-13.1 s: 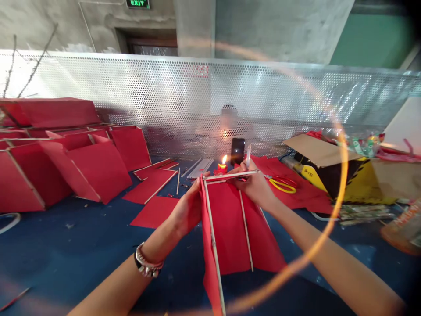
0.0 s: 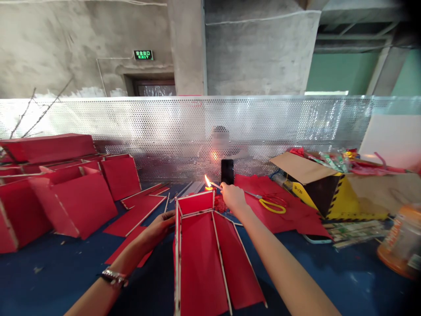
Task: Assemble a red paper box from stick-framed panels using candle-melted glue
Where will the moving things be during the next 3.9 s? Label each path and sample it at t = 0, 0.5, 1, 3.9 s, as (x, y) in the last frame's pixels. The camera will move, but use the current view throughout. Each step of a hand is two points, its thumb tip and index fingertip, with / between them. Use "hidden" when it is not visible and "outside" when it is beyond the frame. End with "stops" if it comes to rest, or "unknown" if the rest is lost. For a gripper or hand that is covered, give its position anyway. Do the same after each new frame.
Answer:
translucent glue stick: (216, 186) (216, 187) (233, 198) hidden
right hand: (224, 190)/(223, 189) (222, 192)/(222, 191) (242, 197)/(245, 207) (206, 214)/(202, 219)

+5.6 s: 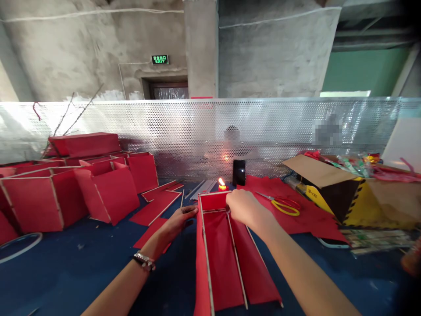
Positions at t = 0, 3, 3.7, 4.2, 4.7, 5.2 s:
translucent glue stick: hidden (219, 189) (216, 191) (232, 183) (237, 186) hidden
left hand: (198, 211)/(200, 209) (206, 204)/(215, 204) (206, 205)/(209, 203) (205, 204)/(209, 205) stops
right hand: (237, 208)/(230, 209) (230, 210)/(223, 193) (225, 209)/(219, 199) (237, 188)/(236, 191) (244, 186)/(239, 184) (225, 212)/(222, 208)

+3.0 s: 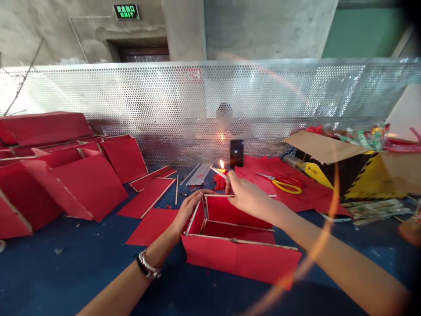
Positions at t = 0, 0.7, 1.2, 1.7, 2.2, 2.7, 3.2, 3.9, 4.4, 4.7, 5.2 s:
translucent glue stick: (219, 173) (215, 175) (233, 165) (238, 168) hidden hidden hidden (225, 182) (230, 168) stops
left hand: (205, 191)/(215, 190) (205, 193)/(208, 190) (204, 192)/(208, 192) (203, 193)/(207, 193) (201, 192)/(205, 193) (202, 194)/(204, 196) (202, 196)/(206, 195) stops
right hand: (233, 195)/(224, 177) (227, 196)/(220, 184) (240, 170)/(238, 174) (246, 167)/(239, 165) (228, 199)/(224, 194) (226, 199)/(224, 200) (230, 204)/(224, 203) (231, 181)/(228, 185) (236, 173)/(231, 171) (237, 176)/(230, 172) (239, 176)/(230, 172)

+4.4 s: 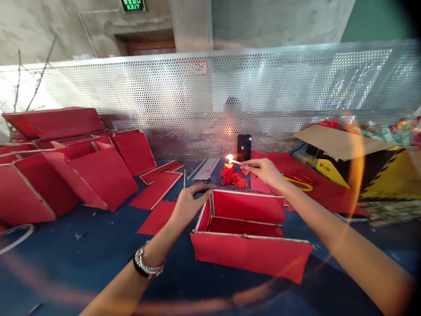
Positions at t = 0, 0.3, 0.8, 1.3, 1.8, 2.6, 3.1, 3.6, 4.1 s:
right hand: (244, 168)/(239, 165) (245, 171)/(237, 167) (247, 171)/(238, 167) (247, 173)/(238, 168) (246, 173)/(237, 169) (245, 174)/(237, 168) (245, 174)/(237, 168) (245, 174)/(237, 168) (251, 163)/(246, 157)

